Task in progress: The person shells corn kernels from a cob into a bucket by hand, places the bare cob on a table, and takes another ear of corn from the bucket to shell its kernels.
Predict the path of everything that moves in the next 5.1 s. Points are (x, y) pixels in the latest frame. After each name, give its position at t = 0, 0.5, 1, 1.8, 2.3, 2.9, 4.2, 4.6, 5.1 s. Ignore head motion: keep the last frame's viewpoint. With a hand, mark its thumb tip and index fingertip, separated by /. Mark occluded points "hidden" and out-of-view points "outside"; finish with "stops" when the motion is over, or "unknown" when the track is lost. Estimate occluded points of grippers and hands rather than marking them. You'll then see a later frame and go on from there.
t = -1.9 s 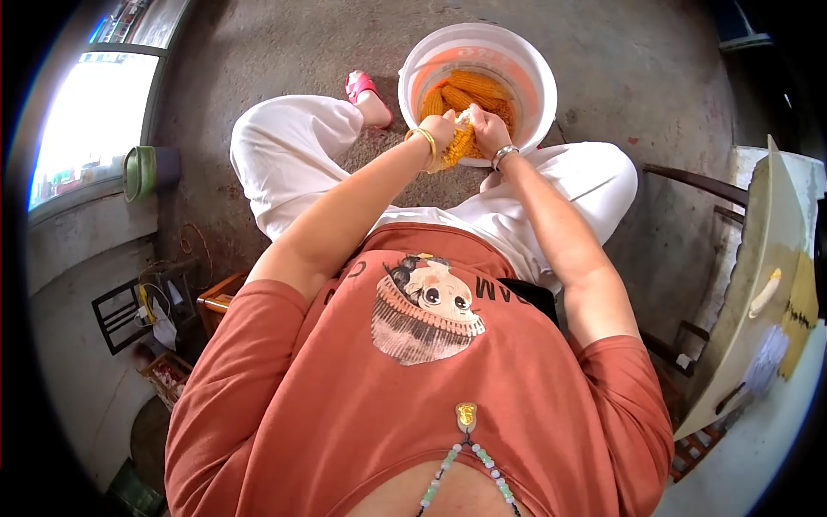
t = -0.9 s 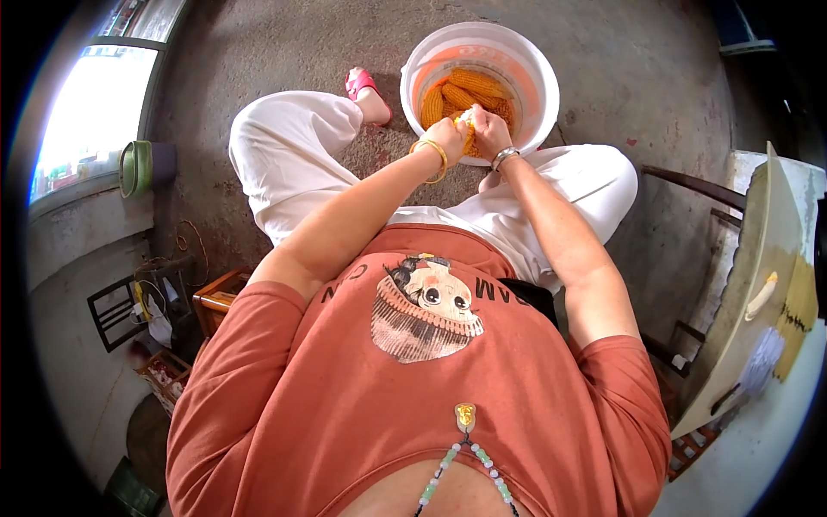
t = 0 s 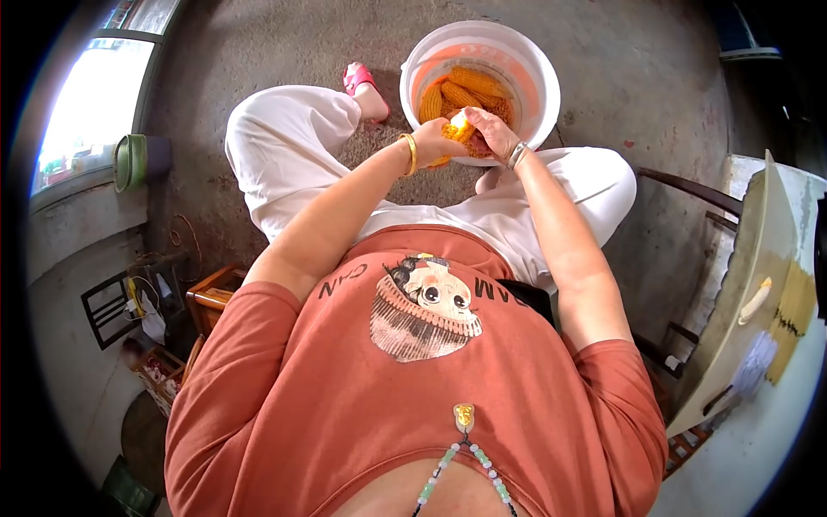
right hand: (469, 106)/(455, 118) (469, 106)/(460, 116) (471, 109)/(459, 121) (467, 115)/(456, 120) (466, 107)/(461, 117) (459, 117)/(462, 126) (464, 115)/(456, 119) (458, 121)/(459, 126) (460, 123)/(460, 128)

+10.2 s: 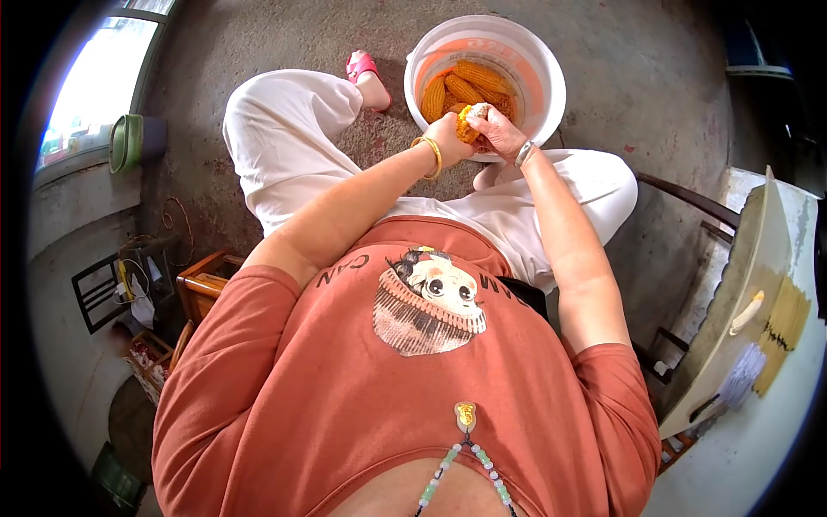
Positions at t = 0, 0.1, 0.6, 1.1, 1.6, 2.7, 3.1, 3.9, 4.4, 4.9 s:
left hand: (476, 151)/(458, 130) (473, 149)/(457, 128) (486, 148)/(459, 127) (478, 148)/(458, 129) (480, 148)/(459, 135) (472, 141)/(469, 131) (469, 138)/(473, 141) (484, 152)/(475, 152) (475, 151)/(471, 153) (487, 143)/(490, 137)
right hand: (469, 117)/(465, 113) (468, 116)/(463, 113) (467, 109)/(467, 112) (466, 114)/(463, 109) (471, 109)/(464, 106) (486, 96)/(472, 103) (489, 98)/(461, 106) (491, 96)/(474, 114) (490, 98)/(468, 110) (479, 96)/(467, 103)

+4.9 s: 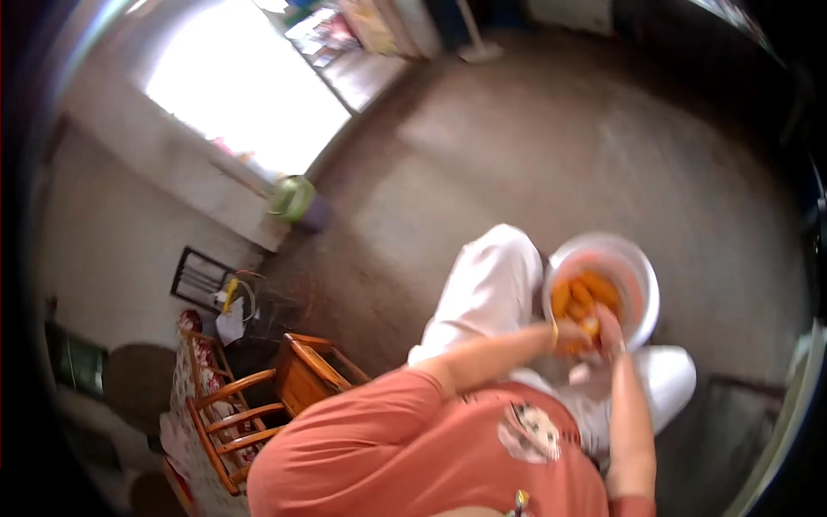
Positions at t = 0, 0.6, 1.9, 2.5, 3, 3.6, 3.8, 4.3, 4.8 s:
left hand: (593, 342)/(596, 338) (586, 339)/(582, 339) (586, 335)/(582, 338) (582, 335)/(582, 337) (586, 337)/(582, 337) (585, 341)/(583, 337) (587, 341)/(583, 337) (582, 339)/(579, 334) (579, 346)/(574, 332)

